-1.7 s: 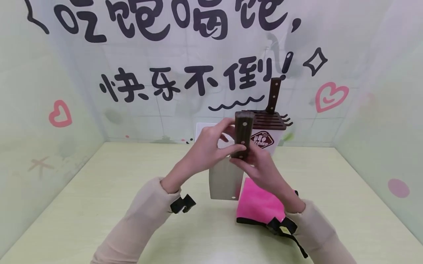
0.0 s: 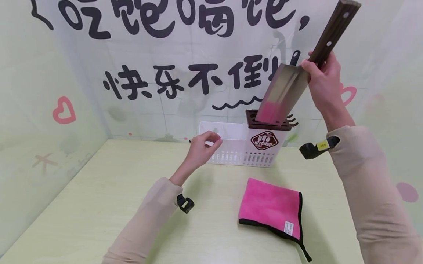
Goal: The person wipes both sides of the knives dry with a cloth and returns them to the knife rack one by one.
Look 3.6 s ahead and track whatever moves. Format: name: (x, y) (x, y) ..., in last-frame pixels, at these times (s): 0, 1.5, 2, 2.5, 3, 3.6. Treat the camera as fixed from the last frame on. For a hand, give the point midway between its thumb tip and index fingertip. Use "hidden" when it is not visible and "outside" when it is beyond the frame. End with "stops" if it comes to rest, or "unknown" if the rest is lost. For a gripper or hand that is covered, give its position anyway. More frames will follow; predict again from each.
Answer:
cleaver with dark wooden handle: (296, 77) (283, 96) (286, 98) (284, 99) (278, 103) (277, 105)
left hand: (215, 140) (217, 143) (218, 144) (217, 147) (212, 154) (209, 159)
right hand: (301, 56) (279, 82) (274, 95) (267, 106) (263, 111) (262, 115)

